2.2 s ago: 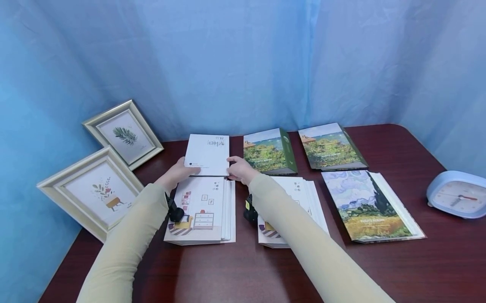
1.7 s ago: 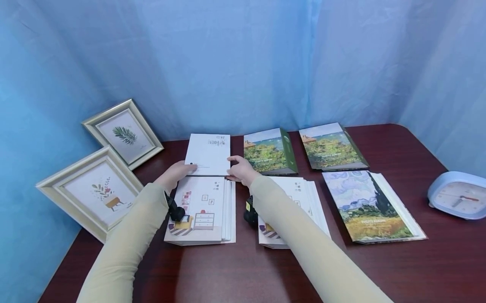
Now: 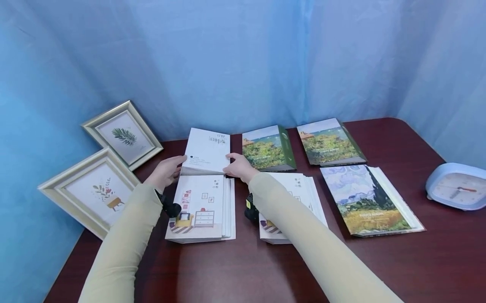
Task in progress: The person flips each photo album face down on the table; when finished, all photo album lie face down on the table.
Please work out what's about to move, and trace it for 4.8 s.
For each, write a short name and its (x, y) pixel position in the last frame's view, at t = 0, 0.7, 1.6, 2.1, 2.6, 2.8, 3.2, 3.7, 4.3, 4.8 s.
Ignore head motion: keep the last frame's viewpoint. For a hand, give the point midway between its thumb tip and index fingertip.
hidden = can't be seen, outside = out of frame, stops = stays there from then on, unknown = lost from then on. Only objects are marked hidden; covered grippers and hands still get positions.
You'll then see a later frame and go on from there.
plain white photo album: (207, 151) (207, 149) (212, 143) (217, 141) (220, 140) (221, 140) (224, 140) (228, 140) (223, 139) (218, 141)
left hand: (190, 156) (190, 150) (198, 142) (208, 140) (215, 138) (216, 138) (221, 138) unknown
right hand: (229, 163) (221, 156) (221, 144) (227, 141) (232, 138) (233, 137) (237, 137) (240, 137) (236, 139) (233, 147)

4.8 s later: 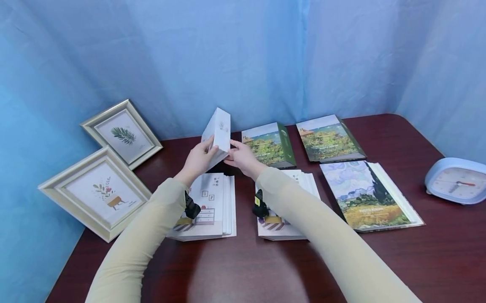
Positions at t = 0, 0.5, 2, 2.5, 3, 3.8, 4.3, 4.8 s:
plain white photo album: (217, 139) (210, 145) (208, 149) stops
left hand: (221, 140) (226, 149) (225, 153) (228, 151) (237, 157) (251, 172) (261, 182) (268, 188)
right hand: (232, 145) (233, 157) (241, 152) (251, 155) (265, 168) (288, 186) (292, 198) (295, 202)

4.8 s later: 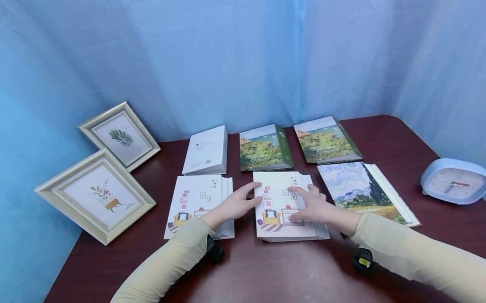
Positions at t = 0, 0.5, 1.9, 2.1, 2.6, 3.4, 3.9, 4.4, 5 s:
room-illustrated photo album with pink spine: (286, 205) (286, 205) (266, 201) (262, 201) (252, 198) (249, 196) (249, 193) (252, 193) (257, 194)
left hand: (266, 189) (269, 193) (258, 190) (255, 188) (243, 183) (239, 175) (247, 169) (254, 176) (260, 181)
right hand: (292, 203) (292, 203) (273, 200) (270, 200) (261, 198) (256, 191) (258, 172) (264, 172) (274, 175)

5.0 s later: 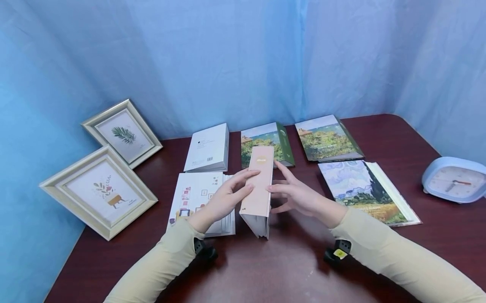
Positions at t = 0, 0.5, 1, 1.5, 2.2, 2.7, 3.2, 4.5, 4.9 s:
room-illustrated photo album with pink spine: (258, 191) (264, 191) (272, 191) (281, 194) (273, 198) stops
left hand: (261, 178) (261, 174) (265, 178) (278, 190) (285, 201) unknown
right hand: (275, 173) (281, 172) (287, 174) (296, 175) (296, 186) (298, 192) (299, 193) (306, 187) (315, 184)

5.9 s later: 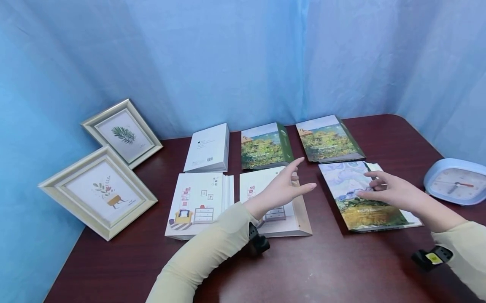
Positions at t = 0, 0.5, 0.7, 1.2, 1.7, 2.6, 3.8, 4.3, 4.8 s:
wheat field painting photo album: (367, 196) (367, 196) (369, 197) (367, 197) (367, 197) (356, 194) (344, 191) (338, 190) (336, 191)
left hand: (313, 169) (329, 172) (333, 174) (339, 181) (346, 184) (344, 185) (336, 179) (328, 173) (332, 169)
right hand: (363, 182) (375, 181) (379, 181) (380, 185) (378, 186) (369, 184) (360, 186) (348, 182) (344, 178)

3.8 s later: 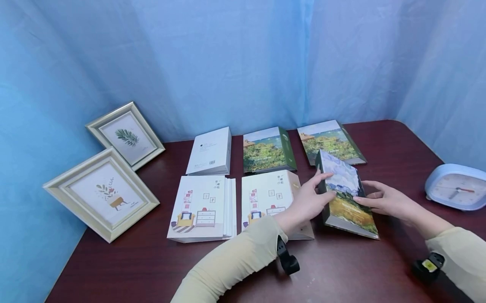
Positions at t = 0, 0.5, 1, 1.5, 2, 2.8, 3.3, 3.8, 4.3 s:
wheat field painting photo album: (345, 194) (339, 193) (338, 194) (347, 193) (350, 193) (356, 196) (364, 195) (373, 196) (361, 201)
left hand: (338, 182) (330, 176) (334, 173) (351, 178) (355, 183) (354, 182) (357, 181) (363, 192) (358, 205)
right hand: (362, 190) (350, 185) (345, 182) (359, 173) (360, 175) (366, 180) (375, 180) (384, 173) (378, 178)

